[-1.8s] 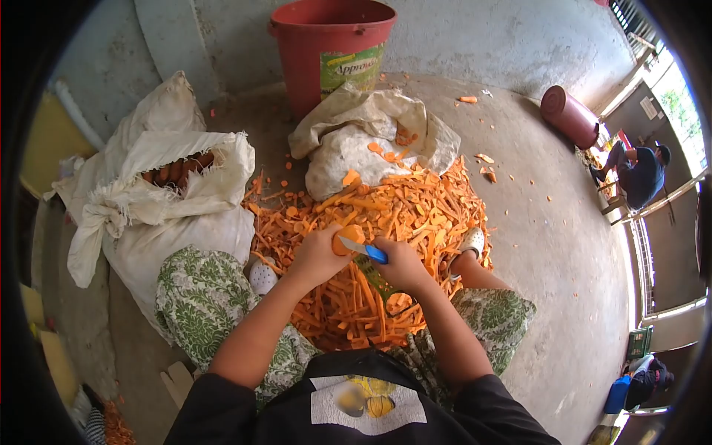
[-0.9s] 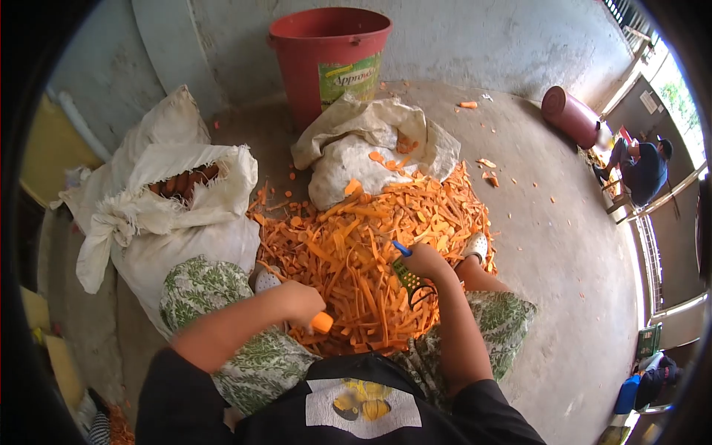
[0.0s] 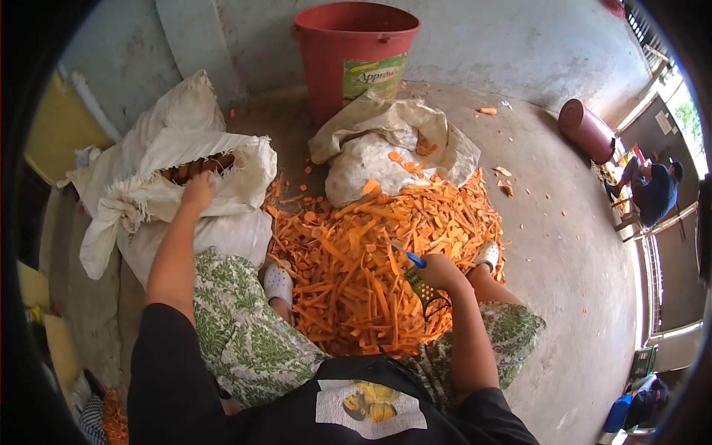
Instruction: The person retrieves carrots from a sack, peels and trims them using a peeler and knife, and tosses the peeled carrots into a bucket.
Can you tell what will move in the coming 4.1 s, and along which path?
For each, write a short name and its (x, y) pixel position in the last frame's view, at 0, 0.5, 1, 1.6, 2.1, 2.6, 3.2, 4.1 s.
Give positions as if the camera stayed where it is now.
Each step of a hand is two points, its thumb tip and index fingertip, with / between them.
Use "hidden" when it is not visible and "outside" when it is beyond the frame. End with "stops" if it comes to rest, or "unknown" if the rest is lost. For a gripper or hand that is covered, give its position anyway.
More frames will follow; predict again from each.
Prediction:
large thick carrot: hidden hidden hidden hidden hidden hidden (175, 176) (256, 128)
blue-handled knife: (408, 255) (393, 245) (391, 243) (388, 241) (391, 242) (398, 244) (403, 245) (417, 246)
green grater-peeler: (424, 289) (408, 278) (403, 272) (399, 270) (402, 271) (409, 271) (414, 277) (422, 284)
left hand: (216, 186)/(210, 180) (213, 191)/(210, 189) (211, 200)/(206, 191) (205, 192)/(206, 184) (213, 195)/(211, 193) (217, 194)/(215, 184) (163, 188)/(163, 163) (178, 193)/(217, 173)
right hand: (415, 268)/(424, 273) (401, 258)/(408, 263) (396, 253)/(403, 257) (391, 251)/(400, 257) (397, 252)/(403, 256) (405, 253)/(411, 257) (409, 258)/(416, 261) (420, 258)/(424, 259)

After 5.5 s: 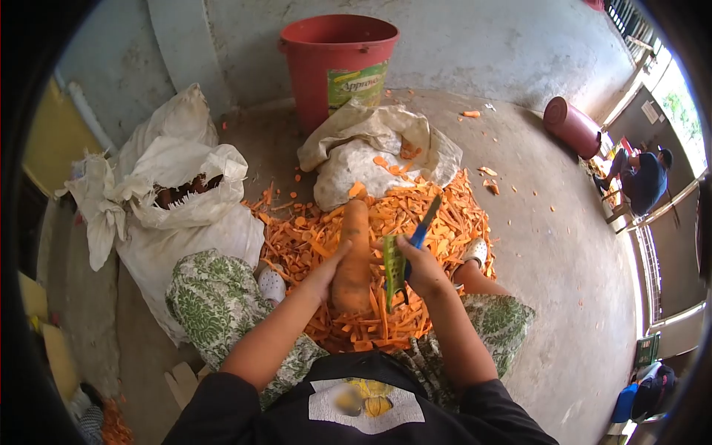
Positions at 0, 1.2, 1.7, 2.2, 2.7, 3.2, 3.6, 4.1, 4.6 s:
large thick carrot: (353, 258) (350, 256) (348, 254) (362, 272) (351, 259) (343, 256) stops
blue-handled knife: (425, 224) (394, 225) (383, 218) (422, 177) (422, 196) (385, 222) (374, 223) (377, 222) (382, 221)
green grater-peeler: (393, 268) (364, 251) (358, 249) (396, 197) (388, 213) (351, 246) (343, 254) (345, 250) (348, 247)
left hand: (348, 240)/(366, 253) (340, 238)/(367, 241) (338, 237)/(364, 241) (350, 249)/(372, 265) (339, 237)/(362, 249) (333, 235)/(354, 241) stops
right hand: (401, 236)/(389, 240) (380, 221)/(378, 236) (370, 218)/(372, 230) (412, 180)/(414, 189) (418, 187)/(412, 202) (370, 212)/(371, 231) (360, 221)/(363, 238) (362, 216)/(363, 234) (367, 214)/(367, 232)

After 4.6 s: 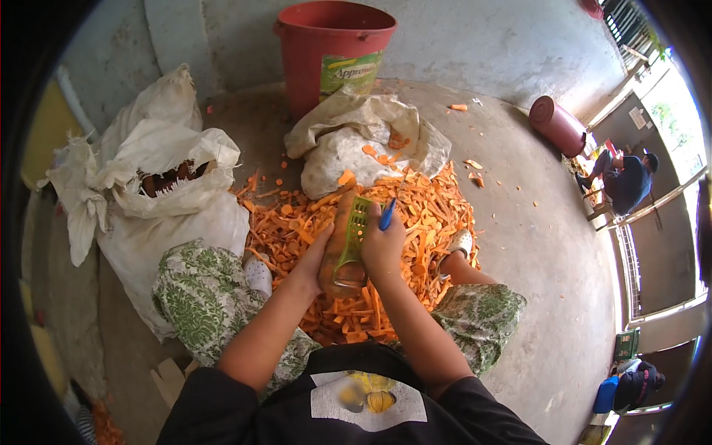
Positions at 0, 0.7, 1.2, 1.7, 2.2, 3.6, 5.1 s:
large thick carrot: (343, 245) (357, 266) (354, 256) (346, 246) (345, 253) (345, 253) (347, 258)
blue-handled knife: (389, 210) (418, 178) (452, 171) (439, 198) (389, 217) (406, 217) (422, 220)
green grater-peeler: (354, 237) (389, 195) (405, 187) (391, 222) (354, 244) (361, 246) (375, 247)
left hand: (333, 225)/(357, 230) (349, 239)/(367, 256) (347, 234)/(365, 247) (337, 224)/(358, 230) (338, 229)/(361, 235) (337, 228)/(361, 234) (343, 232)/(363, 241)
right hand: (374, 203)/(373, 222) (409, 174)/(409, 186) (431, 167)/(422, 183) (417, 195)/(405, 213) (374, 212)/(374, 229) (384, 213)/(379, 232) (400, 214)/(391, 230)

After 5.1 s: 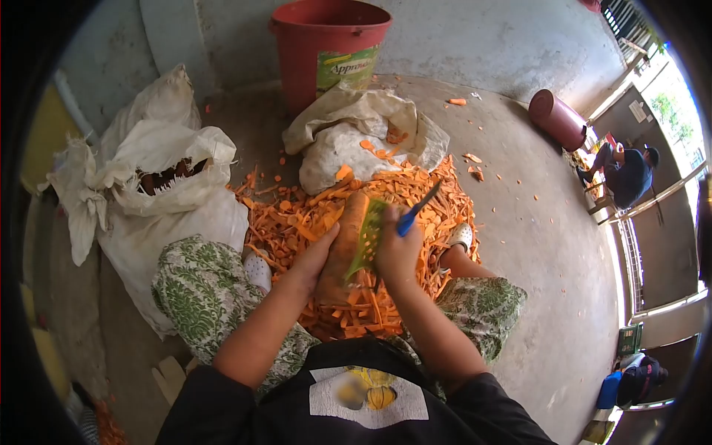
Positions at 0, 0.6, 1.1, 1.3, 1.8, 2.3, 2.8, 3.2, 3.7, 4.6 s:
large thick carrot: (343, 250) (340, 252) (353, 260) (349, 253) (341, 250) (356, 272) (349, 253) (344, 250) (344, 254) (345, 240)
blue-handled knife: (416, 210) (373, 204) (452, 159) (422, 194) (392, 212) (425, 178) (434, 190) (422, 208) (386, 212) (447, 198)
green grater-peeler: (368, 238) (348, 231) (409, 177) (388, 212) (351, 239) (394, 198) (393, 210) (372, 233) (354, 238) (405, 217)
left hand: (337, 224)/(358, 233) (333, 226)/(355, 236) (345, 231)/(366, 246) (341, 223)/(361, 237) (341, 224)/(365, 233) (348, 236)/(367, 249) (341, 224)/(364, 234) (336, 224)/(360, 231) (336, 231)/(358, 239) (329, 221)/(355, 227)
right hand: (393, 205)/(385, 221) (371, 200)/(375, 209) (430, 159)/(423, 172) (411, 184)/(407, 199) (373, 207)/(371, 225) (415, 177)/(413, 186) (420, 187)/(412, 204) (402, 200)/(392, 219) (374, 210)/(376, 222) (427, 198)/(418, 213)

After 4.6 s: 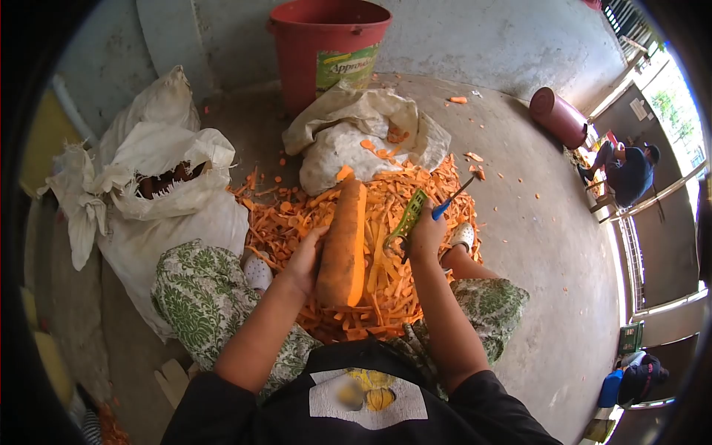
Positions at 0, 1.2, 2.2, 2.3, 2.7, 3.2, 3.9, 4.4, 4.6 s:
large thick carrot: (345, 245) (369, 277) (348, 258) (348, 258) (348, 246) (348, 247) (372, 281) (349, 257) (351, 261)
blue-handled knife: (449, 200) (460, 158) (402, 215) (406, 212) (425, 214) (412, 220) (483, 183) (408, 222) (402, 226)
green grater-peeler: (406, 220) (427, 165) (360, 243) (362, 243) (374, 245) (366, 250) (449, 187) (360, 254) (361, 254)
left hand: (329, 225)/(356, 232) (360, 247)/(377, 259) (339, 231)/(360, 237) (340, 230)/(361, 236) (336, 220)/(366, 222) (335, 224)/(366, 226) (364, 251)/(383, 265) (343, 230)/(371, 238) (347, 232)/(371, 239)
right hand: (429, 200)/(419, 216) (449, 154)/(441, 166) (382, 211)/(379, 229) (386, 211)/(381, 229) (400, 214)/(392, 233) (391, 217)/(387, 241) (470, 175)/(459, 184) (382, 218)/(383, 243) (384, 220)/(381, 241)

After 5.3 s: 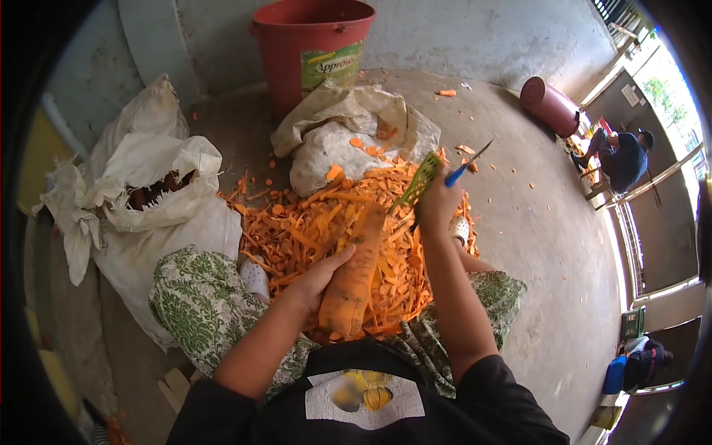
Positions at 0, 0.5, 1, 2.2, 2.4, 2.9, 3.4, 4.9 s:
large thick carrot: (355, 271) (345, 257) (348, 261) (335, 254) (335, 253) (345, 276) (346, 265) (353, 272)
blue-handled knife: (465, 166) (444, 206) (400, 223) (429, 202) (397, 211) (397, 189) (448, 172) (460, 180)
green grater-peeler: (416, 185) (396, 231) (359, 253) (373, 231) (351, 244) (364, 217) (397, 194) (410, 198)
left hand: (350, 243)/(367, 255) (336, 233)/(360, 240) (338, 239)/(363, 244) (325, 227)/(347, 236) (326, 227)/(350, 233) (334, 240)/(357, 255) (340, 239)/(364, 252) (348, 247)/(367, 264)
right hand: (441, 165)/(432, 180) (420, 204)/(411, 223) (381, 220)/(379, 241) (402, 198)/(394, 217) (374, 211)/(371, 231) (385, 191)/(384, 202) (424, 170)/(412, 186) (437, 178)/(425, 190)

